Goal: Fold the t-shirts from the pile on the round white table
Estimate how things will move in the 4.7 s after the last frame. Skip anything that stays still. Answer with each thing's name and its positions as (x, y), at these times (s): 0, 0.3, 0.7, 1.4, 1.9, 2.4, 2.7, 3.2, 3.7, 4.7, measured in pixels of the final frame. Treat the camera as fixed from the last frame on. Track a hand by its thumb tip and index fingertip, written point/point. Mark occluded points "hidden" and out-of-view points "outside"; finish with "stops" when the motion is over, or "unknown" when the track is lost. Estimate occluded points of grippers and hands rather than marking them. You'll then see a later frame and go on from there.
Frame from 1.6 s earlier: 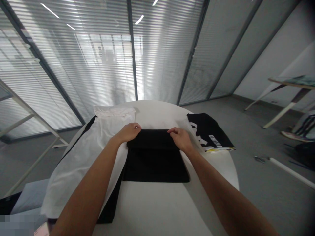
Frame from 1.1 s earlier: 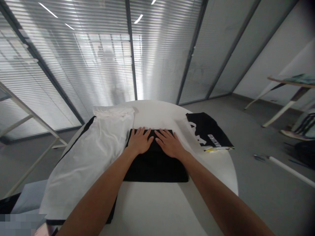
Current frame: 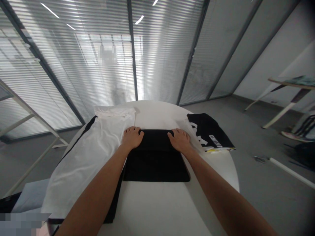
plain black t-shirt: (156, 155) (156, 156) (158, 157) (159, 160) (156, 137) (153, 149) (154, 151) (155, 149) (155, 149) (161, 159)
left hand: (142, 132)/(141, 130) (142, 132)/(141, 130) (140, 133)/(142, 132) (136, 140)/(140, 138) (139, 126)/(143, 121) (130, 128)/(134, 129) (153, 134)/(152, 130) (153, 136)/(149, 131) (148, 134)/(145, 135) (150, 132)/(149, 133)
right hand: (169, 133)/(172, 131) (169, 133)/(172, 131) (171, 133)/(171, 130) (171, 131)/(170, 128) (178, 124)/(181, 118) (178, 129)/(174, 131) (157, 142)/(154, 136) (162, 140)/(161, 133) (165, 137)/(166, 137) (159, 147)/(162, 144)

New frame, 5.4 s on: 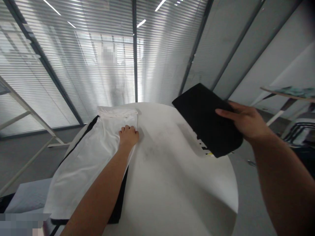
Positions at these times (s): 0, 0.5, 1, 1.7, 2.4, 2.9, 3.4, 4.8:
plain black t-shirt: (209, 120) (205, 132) (210, 133) stops
white t-shirt: (96, 155) (96, 155) (96, 155) (96, 155) (100, 158) (102, 159) (110, 158) (140, 158)
right hand: (217, 110)/(214, 110) (210, 128)/(216, 124) (172, 131)/(172, 126) (158, 143)/(158, 136) (159, 143)/(159, 136) (159, 143)/(159, 136) (160, 143)/(159, 137) (180, 140)/(175, 140)

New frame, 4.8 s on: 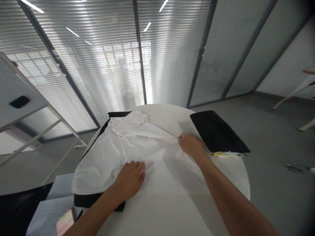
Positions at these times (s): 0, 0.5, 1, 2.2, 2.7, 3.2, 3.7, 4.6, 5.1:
left hand: (144, 172)/(144, 171) (158, 180)/(158, 184) (135, 138)/(135, 140) (134, 134)/(135, 129) (134, 127)/(134, 126) (116, 108)/(110, 105) (134, 126)/(134, 124) (124, 124)/(124, 121) (109, 122)/(108, 121)
right hand: (183, 140)/(179, 140) (191, 141)/(188, 141) (149, 138)/(149, 140) (167, 121)/(169, 117) (161, 124)/(159, 121) (165, 121)/(162, 118) (155, 126)/(154, 124) (154, 129)/(151, 127) (156, 128)/(153, 122)

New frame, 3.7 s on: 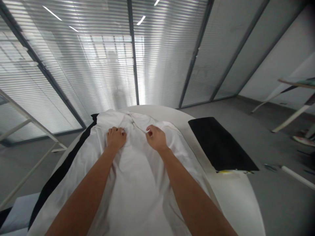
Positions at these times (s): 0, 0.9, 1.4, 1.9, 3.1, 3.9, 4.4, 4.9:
white t-shirt: (134, 177) (132, 178) (131, 176) (138, 170) (137, 170) (135, 175) (135, 181) (137, 192)
left hand: (124, 133)/(123, 130) (111, 130)/(111, 125) (91, 128)/(90, 126) (123, 134)/(124, 131) (122, 131)/(124, 132) (127, 145)/(129, 146) (126, 152)/(132, 152) (135, 166)/(130, 175)

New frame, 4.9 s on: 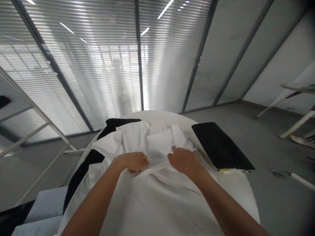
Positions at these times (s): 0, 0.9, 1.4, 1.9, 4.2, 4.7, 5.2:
white t-shirt: (150, 184) (145, 176) stops
left hand: (147, 162)/(143, 170) (132, 141)/(131, 134) (120, 138)/(117, 132) unknown
right hand: (171, 153)/(173, 153) (157, 143)/(157, 136) (154, 144)/(155, 137) stops

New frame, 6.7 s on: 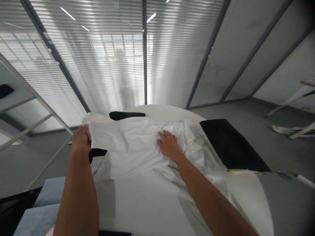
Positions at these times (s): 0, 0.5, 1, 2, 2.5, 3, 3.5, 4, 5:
white t-shirt: (149, 173) (149, 173) (150, 173) (149, 171) (149, 172) (150, 167) (149, 167) (151, 166) (150, 162)

